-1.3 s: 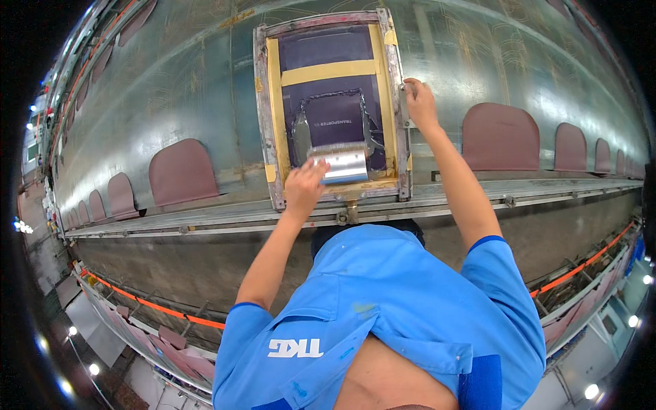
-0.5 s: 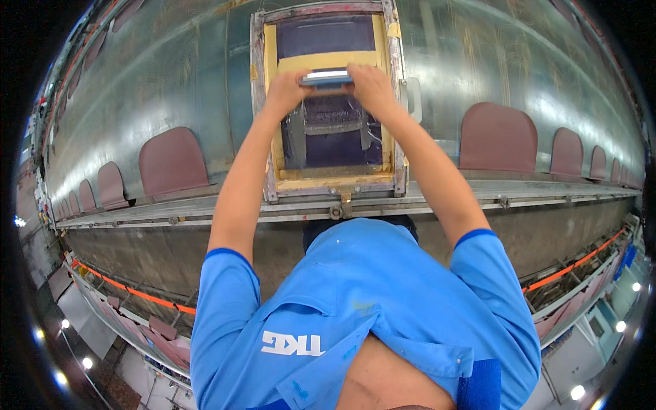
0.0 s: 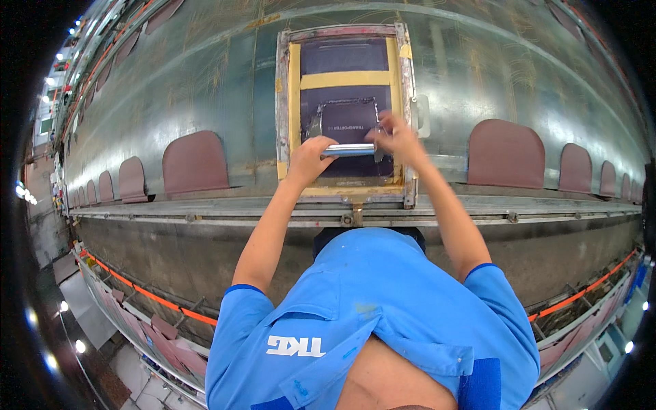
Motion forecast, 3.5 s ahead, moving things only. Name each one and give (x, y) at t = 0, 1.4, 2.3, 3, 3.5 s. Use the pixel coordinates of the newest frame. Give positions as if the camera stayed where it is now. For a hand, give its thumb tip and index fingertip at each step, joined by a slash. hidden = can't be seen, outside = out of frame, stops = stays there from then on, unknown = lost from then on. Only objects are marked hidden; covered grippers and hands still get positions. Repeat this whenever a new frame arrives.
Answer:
purple screen printing frame with yellow tape: (346, 111) (208, 140) (196, 136) (196, 136) (227, 132)
metal-handled squeegee: (347, 151) (216, 183) (214, 118) (213, 155) (217, 171)
left hand: (334, 158)/(335, 148) (207, 196)/(206, 182) (206, 129)/(206, 122) (202, 159)/(205, 153) (209, 183)/(210, 170)
right hand: (371, 137)/(377, 123) (266, 108)/(269, 105) (222, 123)/(229, 113) (226, 159)/(227, 153) (281, 100)/(285, 98)

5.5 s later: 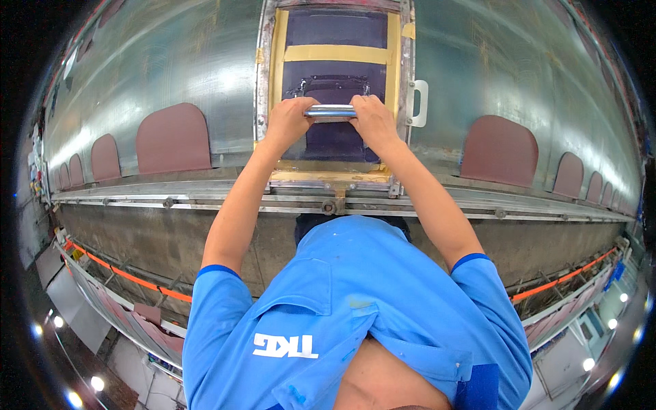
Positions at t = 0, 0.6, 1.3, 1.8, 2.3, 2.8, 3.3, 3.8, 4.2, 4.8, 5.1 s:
purple screen printing frame with yellow tape: (334, 87) (334, 87) (325, 89) (193, 104) (186, 107) (189, 107) (188, 112) (188, 112) (188, 112) (188, 112) (178, 114)
metal-handled squeegee: (331, 112) (332, 136) (324, 162) (178, 154) (176, 125) (190, 172) (178, 121) (190, 123) (187, 112) (180, 111) (181, 159)
left hand: (314, 109)/(316, 98) (312, 137)/(319, 128) (297, 168)/(311, 155) (176, 175)/(174, 160) (181, 143)/(173, 128) (179, 184)/(182, 167) (170, 132)/(171, 120) (183, 127)/(185, 116) (180, 121)/(183, 111) (171, 120)/(173, 107) (173, 173)/(175, 156)
right hand: (348, 110)/(355, 101) (349, 140)/(353, 126) (413, 62)/(412, 62) (246, 76)/(251, 74) (232, 80)/(234, 77) (238, 75)/(240, 72) (222, 91)/(229, 78) (195, 126)/(200, 116) (194, 116)/(197, 109) (241, 86)/(250, 76) (232, 73)/(238, 69)

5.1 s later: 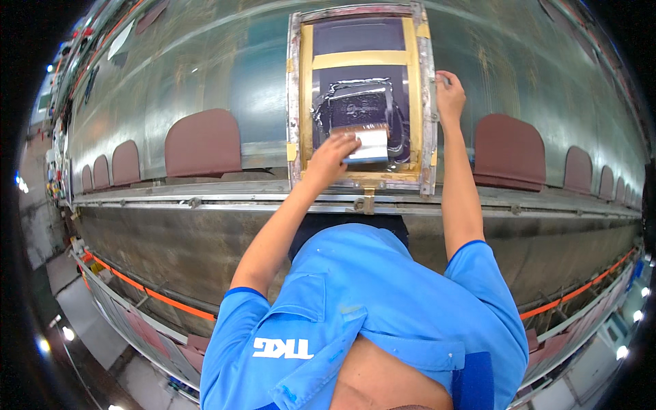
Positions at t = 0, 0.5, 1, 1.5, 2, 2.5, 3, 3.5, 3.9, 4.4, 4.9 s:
purple screen printing frame with yellow tape: (361, 95) (317, 89) (332, 103) (326, 103) (326, 103) (326, 103) (328, 99) (323, 99) (318, 97) (324, 95) (330, 96)
metal-handled squeegee: (362, 145) (316, 156) (321, 170) (319, 86) (327, 94) (329, 135) (328, 124) (329, 172) (325, 167) (322, 178) (325, 102)
left hand: (340, 160)/(357, 139) (296, 174)/(307, 152) (294, 181)/(307, 164) (306, 102)/(309, 90) (315, 107)/(317, 93) (311, 140)/(315, 128) (304, 137)/(318, 121) (304, 183)/(318, 165) (299, 177)/(313, 160) (295, 193)/(314, 172) (306, 111)/(311, 98)
right hand: (435, 76)/(437, 74) (398, 78)/(400, 75) (405, 90)/(406, 86) (342, 89)/(345, 71) (342, 104)/(350, 94) (346, 138)/(354, 120) (404, 80)/(406, 79) (409, 80)/(408, 81) (404, 84)/(403, 83) (401, 81)/(400, 77) (376, 83)/(385, 67)

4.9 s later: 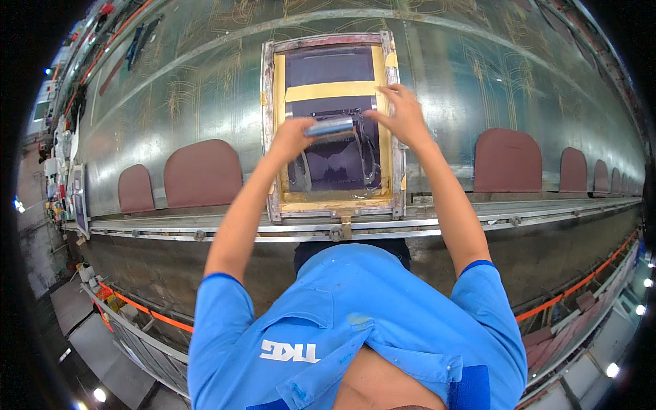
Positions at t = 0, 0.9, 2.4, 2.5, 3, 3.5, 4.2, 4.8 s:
purple screen printing frame with yellow tape: (333, 122) (333, 122) (329, 108) (331, 109) (338, 114) stops
metal-handled squeegee: (329, 128) (333, 143) (340, 171) (342, 169) (343, 184) (337, 98) (344, 140) (339, 131)
left hand: (312, 138)/(316, 126) (319, 148)/(326, 138) (326, 188)/(332, 170) (329, 184)/(334, 166) (328, 194)/(337, 179) (322, 108)/(326, 100) (328, 141)/(333, 132) (324, 143)/(332, 130)
right hand: (375, 108)/(383, 92) (348, 146)/(353, 136) (400, 101)/(398, 100) (401, 100)/(400, 99) (407, 101)/(407, 96) (349, 107)/(351, 94) (355, 140)/(358, 131) (404, 93)/(404, 90)

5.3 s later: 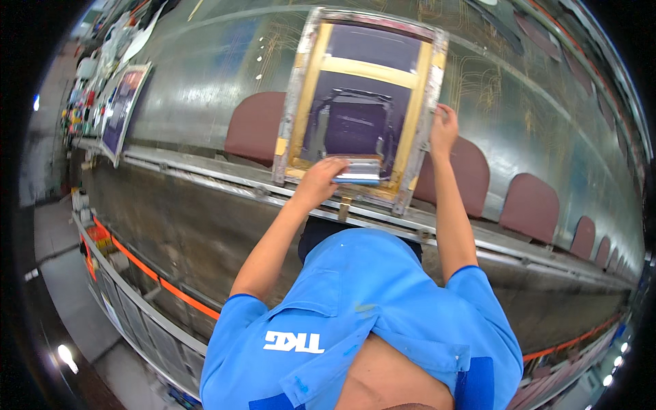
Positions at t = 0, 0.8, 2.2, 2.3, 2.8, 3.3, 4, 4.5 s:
purple screen printing frame with yellow tape: (361, 105) (360, 117) (360, 117) (360, 117) (367, 113) (356, 81) (133, 215) (134, 272)
metal-handled squeegee: (356, 170) (357, 118) (356, 102) (357, 103) (337, 168) (291, 119) (110, 252) (132, 308)
left hand: (332, 183)/(346, 164) (337, 123)/(342, 112) (341, 108)/(346, 96) (342, 108)/(348, 96) (314, 174)/(318, 161) (265, 118)/(272, 123) (103, 253)/(111, 252) (125, 303)/(131, 303)
right hand: (435, 108)/(437, 107) (422, 113)/(430, 101) (430, 111)/(443, 108) (430, 108)/(437, 108) (438, 108)/(438, 108) (469, 92)/(470, 85) (141, 237)/(140, 222) (116, 256)/(117, 255)

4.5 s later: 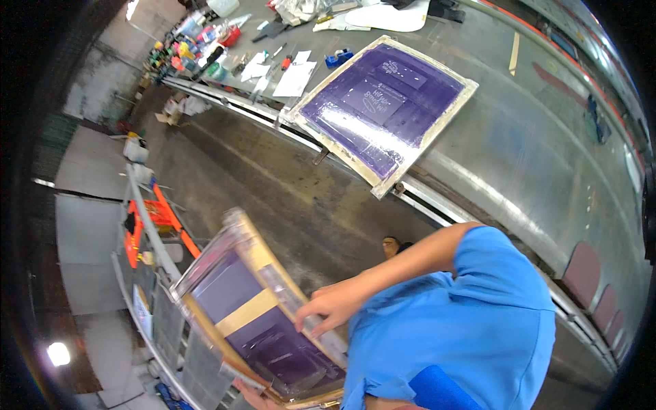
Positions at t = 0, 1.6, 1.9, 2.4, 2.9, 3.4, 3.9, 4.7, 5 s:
purple screen printing frame with yellow tape: (264, 323) (164, 195) (141, 184) (141, 141) (131, 140) (121, 153) (116, 164) (120, 147) (121, 139)
metal-handled squeegee: (244, 374) (131, 212) (114, 200) (117, 147) (111, 151) (104, 162) (102, 171) (107, 152) (109, 143)
left hand: (233, 367)/(237, 361) (124, 210)/(130, 219) (108, 198)/(114, 205) (113, 147)/(117, 153) (107, 151)/(110, 155) (100, 160)/(103, 165) (99, 170)/(102, 174) (105, 150)/(107, 153) (106, 142)/(108, 145)
right hand: (317, 338)/(302, 329) (190, 142)/(193, 144) (232, 143)/(236, 144) (219, 131)/(224, 131) (154, 120)/(156, 121) (173, 132)/(175, 132) (147, 126)/(150, 126) (152, 132)/(152, 132) (148, 123)/(149, 124)

